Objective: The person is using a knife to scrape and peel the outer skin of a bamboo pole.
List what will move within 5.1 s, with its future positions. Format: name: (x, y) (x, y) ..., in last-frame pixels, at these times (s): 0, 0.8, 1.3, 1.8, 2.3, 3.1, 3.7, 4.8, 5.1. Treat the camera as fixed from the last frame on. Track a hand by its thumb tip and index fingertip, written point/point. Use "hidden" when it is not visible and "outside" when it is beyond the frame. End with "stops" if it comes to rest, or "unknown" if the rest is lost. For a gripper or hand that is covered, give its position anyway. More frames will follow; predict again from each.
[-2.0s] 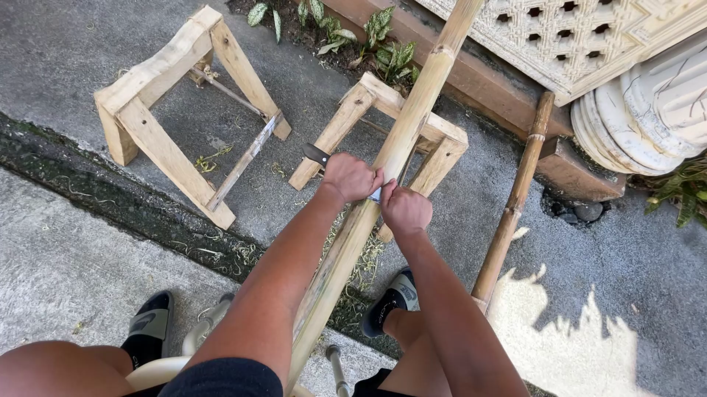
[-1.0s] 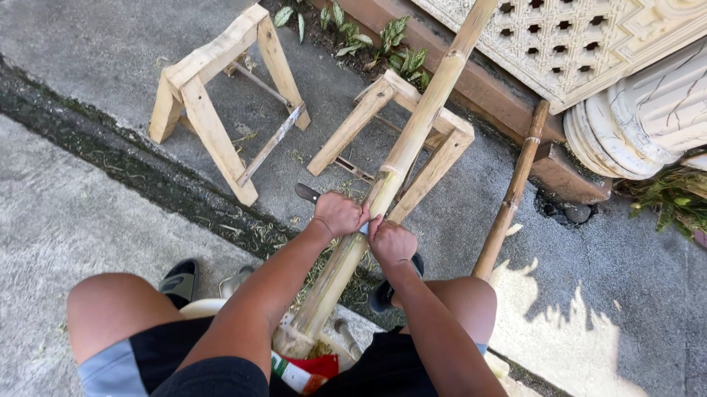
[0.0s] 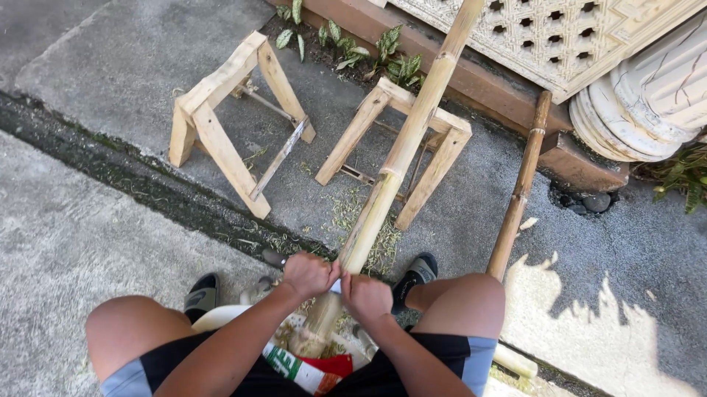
dark-handled knife: (320, 279) (372, 178) (370, 176) (372, 177) (372, 183) (365, 191) (362, 193) (313, 306) (349, 240)
left hand: (340, 263)/(317, 284) (389, 165)/(367, 185) (388, 163)/(369, 181) (389, 164)/(369, 183) (390, 172)/(365, 190) (382, 180)/(360, 198) (378, 181)/(358, 201) (331, 287)/(309, 308) (364, 226)/(337, 240)
right hand: (344, 272)/(353, 292) (400, 172)/(402, 196) (398, 171)/(400, 195) (399, 172)/(400, 194) (399, 179)/(399, 203) (392, 188)/(394, 211) (388, 190)/(392, 210) (335, 301)/(345, 320) (364, 255)/(371, 254)

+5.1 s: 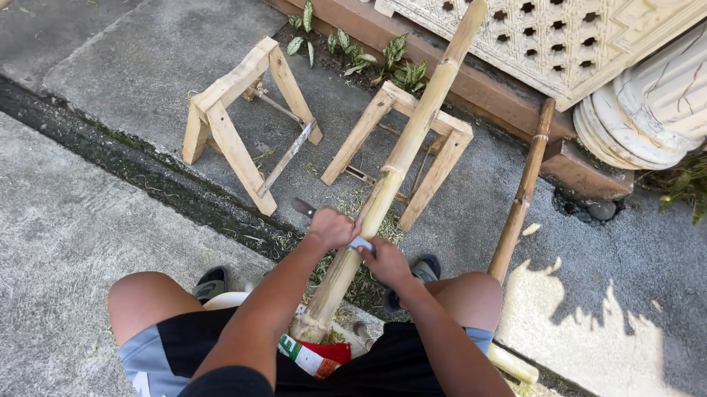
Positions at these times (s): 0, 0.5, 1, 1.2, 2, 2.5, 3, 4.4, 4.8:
dark-handled knife: (346, 235) (329, 252) (346, 228) (342, 225) (344, 232) (345, 231) (338, 241) (331, 254) (331, 254)
left hand: (360, 221)/(335, 236) (344, 240)/(323, 259) (358, 217)/(339, 236) (357, 214)/(341, 231) (357, 220)/(337, 242) (359, 219)/(336, 241) (354, 227)/(332, 250) (346, 242)/(324, 263) (346, 239)/(325, 262)
right hand: (359, 248)/(367, 248) (340, 267)/(351, 264) (356, 241)/(365, 238) (356, 240)/(367, 240) (358, 244)/(370, 245) (357, 247)/(371, 248) (353, 251)/(366, 250) (347, 267)/(360, 267) (349, 266)/(361, 265)

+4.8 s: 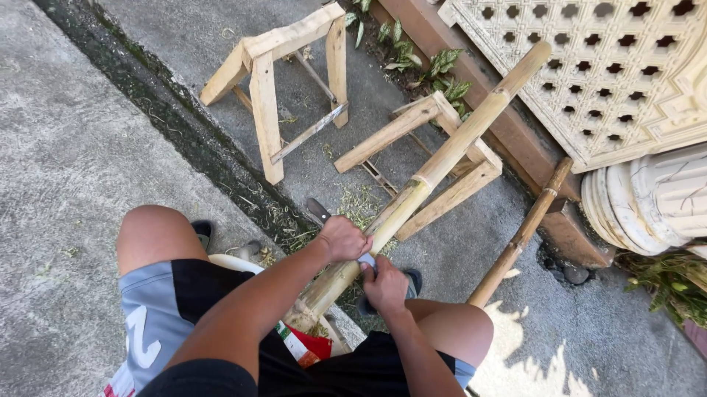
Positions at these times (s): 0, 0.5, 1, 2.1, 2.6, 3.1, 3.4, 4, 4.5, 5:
dark-handled knife: (351, 247) (350, 247) (340, 258) (331, 260) (335, 255) (317, 273) (321, 268) (320, 273) (333, 264) (325, 271)
left hand: (371, 239)/(344, 253) (370, 243)/(340, 254) (360, 253)/(330, 265) (350, 256)/(322, 267) (354, 246)/(330, 260) (337, 264)/(311, 276) (340, 260)/(310, 274) (339, 264)/(309, 282) (351, 254)/(325, 268) (346, 265)/(315, 278)
right hand: (364, 266)/(376, 268) (362, 268)/(372, 271) (353, 277)/(363, 281) (343, 278)/(355, 284) (345, 274)/(356, 279) (330, 290)/(343, 296) (333, 290)/(344, 296) (333, 292)/(345, 294) (344, 284)/(355, 290) (337, 290)/(348, 297)

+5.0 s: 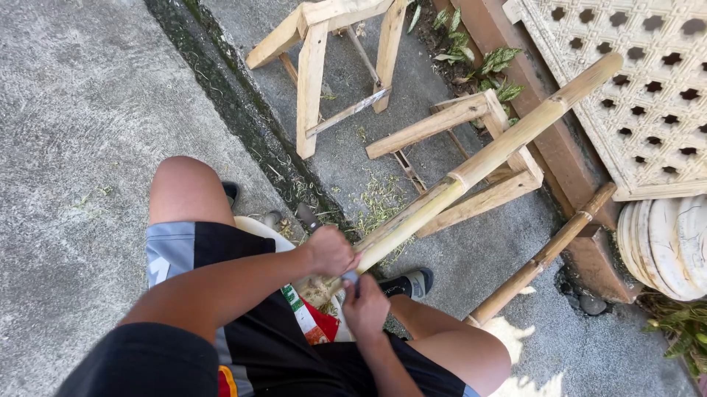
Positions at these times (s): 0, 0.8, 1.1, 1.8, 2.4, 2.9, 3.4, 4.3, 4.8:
dark-handled knife: (338, 259) (332, 257) (327, 265) (329, 262) (326, 260) (330, 259) (327, 268) (324, 268) (336, 257)
left hand: (360, 257)/(327, 265) (352, 253)/(325, 263) (347, 261)/(318, 269) (349, 258)/(324, 264) (346, 256)/(319, 263) (350, 251)/(322, 261) (346, 263)/(316, 272) (344, 262)/(316, 271) (356, 252)/(329, 262)

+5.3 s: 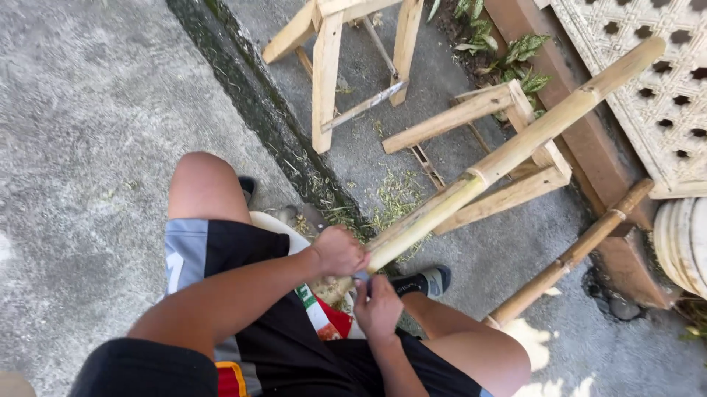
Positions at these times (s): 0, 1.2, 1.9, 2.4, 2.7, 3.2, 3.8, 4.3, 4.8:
dark-handled knife: (348, 260) (343, 263) (356, 264) (345, 257) (360, 239) (455, 191) (513, 192) (512, 185) (487, 184)
pale scraped bamboo pole: (476, 178) (476, 178) (476, 178) (476, 178) (476, 178) (476, 178) (457, 177) (455, 178) (462, 184)
left hand: (367, 253)/(342, 261) (363, 262)/(341, 262) (380, 272)/(348, 261) (363, 257)/(331, 252) (381, 230)/(352, 233) (384, 223)/(374, 192) (399, 228)/(389, 228) (399, 237)/(384, 221) (408, 242)/(387, 219)
right hand: (358, 281)/(370, 289) (351, 285)/(361, 290) (359, 286)/(366, 292) (359, 284)/(367, 287) (372, 261)/(383, 268) (463, 209)/(452, 223) (501, 204)/(488, 207) (504, 203)/(487, 211) (483, 199)/(467, 217)

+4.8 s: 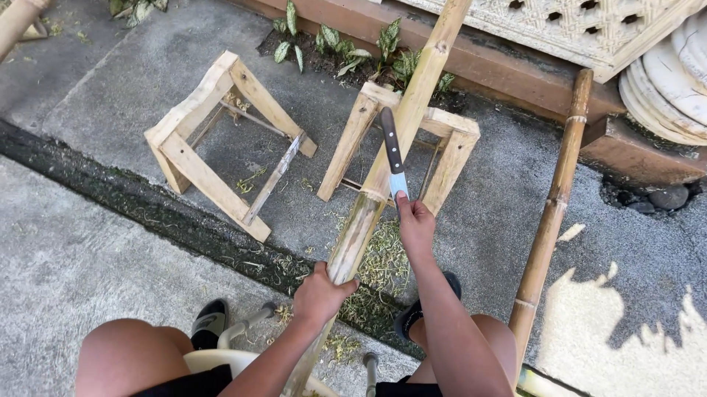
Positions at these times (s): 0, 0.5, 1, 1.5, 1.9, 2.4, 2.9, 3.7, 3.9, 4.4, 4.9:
dark-handled knife: (398, 179) (386, 180) (381, 175) (379, 187) (378, 186) (378, 183) (380, 184) (378, 184) stops
left hand: (354, 285)/(328, 273) (357, 275)/(327, 271) (387, 180)/(378, 170) (393, 175)/(374, 182) (388, 174)/(375, 182) (395, 171)/(372, 182) (397, 171)/(372, 181) (395, 169)/(371, 181) (395, 171)/(369, 182) (390, 172)/(364, 183) (388, 173)/(366, 185)
right hand: (403, 195)/(404, 219) (391, 190)/(394, 217) (386, 192)/(397, 213) (404, 188)/(397, 212) (411, 181)/(401, 209) (413, 181)/(403, 205) (415, 180)/(404, 205) (412, 180)/(404, 206) (412, 181)/(404, 207) stops

